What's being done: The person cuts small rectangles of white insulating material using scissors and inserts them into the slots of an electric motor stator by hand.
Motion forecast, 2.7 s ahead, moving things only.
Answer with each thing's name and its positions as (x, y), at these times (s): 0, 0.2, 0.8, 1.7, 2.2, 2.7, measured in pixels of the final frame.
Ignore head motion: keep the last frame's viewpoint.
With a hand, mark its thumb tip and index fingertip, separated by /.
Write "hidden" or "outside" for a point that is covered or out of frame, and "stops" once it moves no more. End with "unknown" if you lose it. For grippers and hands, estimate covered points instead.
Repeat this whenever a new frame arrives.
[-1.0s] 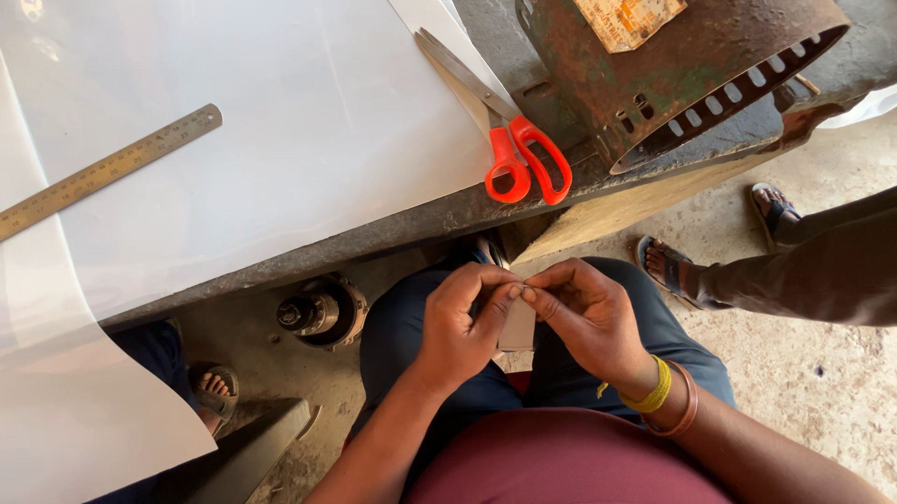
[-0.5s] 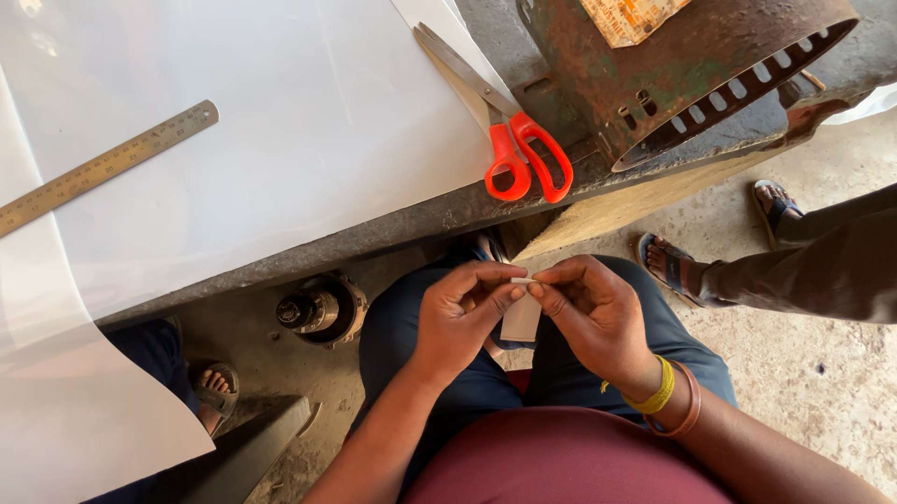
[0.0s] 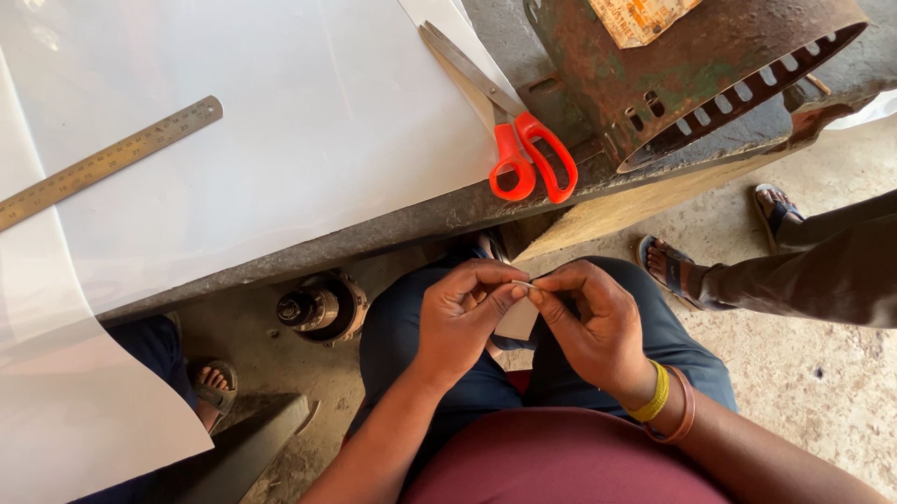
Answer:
small white insulation rectangle: (517, 315) (517, 318) (490, 311) (365, 206) (361, 200) (367, 198)
red-handled scissors: (509, 115) (509, 115) (509, 115) (483, 119) (521, 212) (552, 205)
left hand: (518, 292)/(523, 280) (517, 294)/(520, 288) (493, 308)/(489, 301) (413, 230)/(403, 212) stops
right hand: (536, 297)/(543, 288) (537, 301)/(542, 290) (535, 295)/(522, 279) (435, 89)/(429, 63) (439, 210)/(421, 179) (466, 206)/(427, 177)

